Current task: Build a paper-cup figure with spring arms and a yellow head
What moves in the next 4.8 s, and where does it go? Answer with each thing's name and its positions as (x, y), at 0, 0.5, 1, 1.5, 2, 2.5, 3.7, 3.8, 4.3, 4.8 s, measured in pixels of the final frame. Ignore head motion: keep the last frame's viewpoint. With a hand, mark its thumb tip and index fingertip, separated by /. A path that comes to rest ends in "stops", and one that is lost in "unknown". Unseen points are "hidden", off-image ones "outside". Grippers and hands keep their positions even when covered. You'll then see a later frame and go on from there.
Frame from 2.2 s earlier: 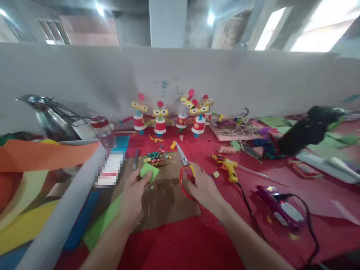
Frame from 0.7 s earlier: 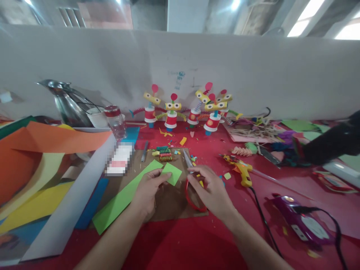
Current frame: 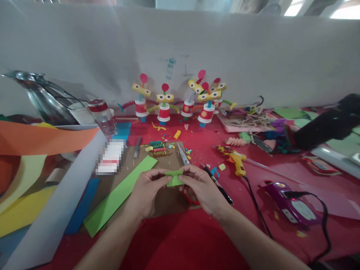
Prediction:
left hand: (174, 177)/(174, 175) (170, 180)/(174, 176) (168, 177)/(173, 177) (172, 180)/(176, 179) (168, 182)/(173, 184) (168, 184)/(174, 190) (170, 176)/(173, 180) (172, 179)/(172, 184) (170, 174)/(169, 176) (169, 172)/(169, 175)
right hand: (177, 176)/(179, 175) (185, 175)/(181, 173) (184, 174)/(181, 176) (180, 174)/(180, 172) (179, 182)/(175, 184) (179, 179)/(174, 183) (176, 178)/(177, 187) (178, 174)/(177, 181) (174, 176)/(176, 185) (173, 178)/(178, 189)

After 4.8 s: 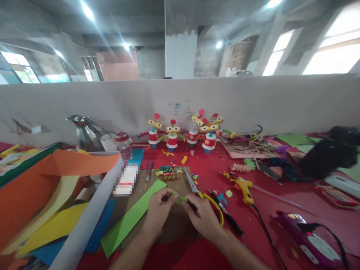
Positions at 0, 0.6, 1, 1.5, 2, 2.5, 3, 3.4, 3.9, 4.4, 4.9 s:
scissors with red and yellow handles: (195, 190) (195, 196) (201, 194) (193, 186) (182, 204) (180, 203) (180, 203) (181, 203) (181, 204) (181, 205) (195, 187)
small green paper piece: (180, 199) (162, 186) (161, 187) (155, 184) (154, 183) (153, 177) (153, 177) (153, 177) (153, 176) (153, 176) (173, 196)
left hand: (178, 195)/(177, 198) (167, 185)/(163, 187) (167, 186)/(166, 186) (159, 180)/(155, 185) (157, 179)/(152, 183) (158, 180)/(157, 181) (159, 180)/(158, 180) (159, 180)/(158, 181) (158, 179)/(156, 181) (158, 179)/(155, 181) (178, 200)/(178, 200)
right hand: (182, 200)/(186, 213) (203, 211)/(199, 200) (207, 208)/(205, 189) (191, 199)/(191, 179) (182, 214)/(178, 207) (184, 218)/(179, 197) (186, 217)/(178, 196) (185, 217)/(177, 196) (185, 218)/(178, 198) (186, 217)/(176, 199) (186, 203)/(190, 187)

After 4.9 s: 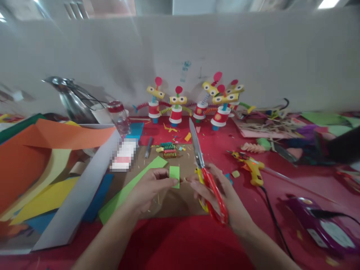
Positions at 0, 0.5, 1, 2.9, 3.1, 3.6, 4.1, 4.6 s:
scissors with red and yellow handles: (202, 168) (204, 170) (197, 176) (179, 190) (178, 190) (181, 189) stops
small green paper piece: (174, 176) (186, 184) (186, 190) (152, 159) (151, 159) (151, 158) (153, 157) (154, 159)
left hand: (180, 181)/(180, 180) (185, 190)/(182, 193) (188, 190)/(185, 194) (157, 160)/(156, 164) (156, 160)/(155, 163) (156, 159)/(154, 164) (156, 158)/(154, 163) (158, 159)/(156, 166)
right hand: (190, 185)/(195, 167) (192, 180)/(197, 170) (187, 187)/(191, 172) (170, 207)/(170, 190) (170, 208)/(171, 191) (171, 201)/(173, 190) unknown

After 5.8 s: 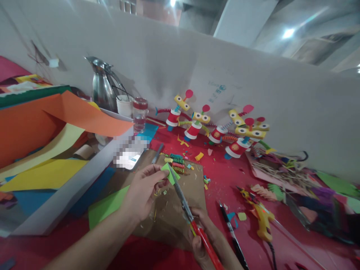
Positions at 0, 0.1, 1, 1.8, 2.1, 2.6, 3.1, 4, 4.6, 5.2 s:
scissors with red and yellow handles: (192, 218) (192, 218) (197, 214) (196, 213) (201, 210) (219, 203) (218, 202) (220, 201) (216, 201) (210, 203)
small green paper piece: (170, 173) (171, 172) (173, 173) (178, 177) (179, 178) (201, 218) (199, 214) (200, 210) (198, 211) (194, 211)
left hand: (173, 170)/(168, 172) (172, 171)/(167, 174) (175, 174)/(167, 176) (181, 185)/(174, 191) (182, 185)/(172, 191) (195, 227)/(192, 223) (192, 216)/(191, 220) (141, 176)/(139, 163) (193, 218)/(192, 219) (192, 216)/(188, 220)

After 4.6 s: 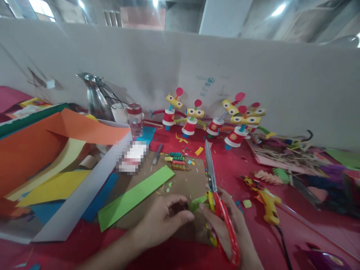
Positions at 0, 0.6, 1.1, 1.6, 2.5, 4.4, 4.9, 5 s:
left hand: (192, 210)/(193, 212) (193, 209)/(190, 213) (196, 202)/(194, 207) (190, 203)/(189, 207) (182, 197)/(185, 197) (132, 147)/(139, 143) (138, 164)/(139, 148) (141, 165)/(141, 149)
right hand: (198, 200)/(206, 190) (193, 207)/(200, 191) (198, 203)/(205, 190) (196, 203)/(204, 190) (197, 202)/(204, 189) (202, 200)/(207, 191) stops

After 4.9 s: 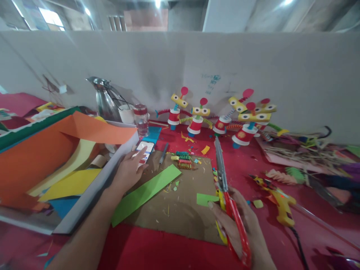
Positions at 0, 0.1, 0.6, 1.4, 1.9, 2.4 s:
scissors with red and yellow handles: (224, 191) (226, 191) (223, 191) (218, 191) stops
left hand: (145, 163)/(146, 147) (149, 164)/(148, 148) (189, 189)/(190, 182) (198, 192)/(196, 198) (200, 201)/(202, 193) (201, 198)/(201, 189)
right hand: (209, 199)/(215, 188) (210, 199)/(216, 189) (209, 200)/(214, 188) (202, 200)/(211, 189) (205, 199)/(210, 197) (205, 200)/(211, 188)

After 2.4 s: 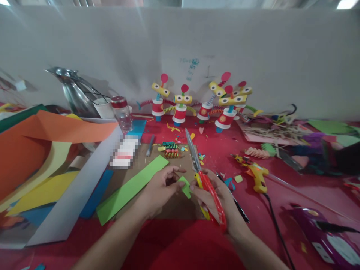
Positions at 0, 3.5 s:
small green paper piece: (185, 187) (154, 161)
left hand: (185, 183)/(186, 175) (155, 157)/(152, 162)

